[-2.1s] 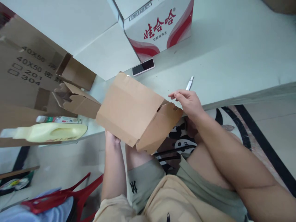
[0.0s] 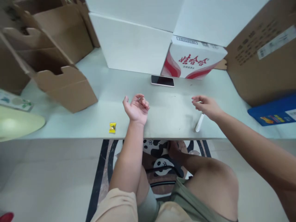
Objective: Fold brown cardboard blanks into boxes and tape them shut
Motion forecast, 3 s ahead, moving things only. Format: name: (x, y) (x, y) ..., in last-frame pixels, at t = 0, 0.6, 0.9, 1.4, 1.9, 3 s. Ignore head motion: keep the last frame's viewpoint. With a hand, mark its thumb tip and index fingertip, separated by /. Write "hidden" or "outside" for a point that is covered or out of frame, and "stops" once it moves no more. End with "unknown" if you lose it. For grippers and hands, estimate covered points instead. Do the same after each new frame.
brown cardboard box with taped bottom: (62, 83) (62, 83) (97, 81) (177, 113) (171, 117) (178, 105)
left hand: (125, 93)/(141, 97) (78, 112)/(93, 112) (51, 118)/(72, 116) (148, 102)/(156, 97) (160, 101)/(158, 91) (168, 113)/(162, 118)
right hand: (192, 104)/(192, 101) (72, 80)/(60, 78) (126, 81)/(123, 85) unknown

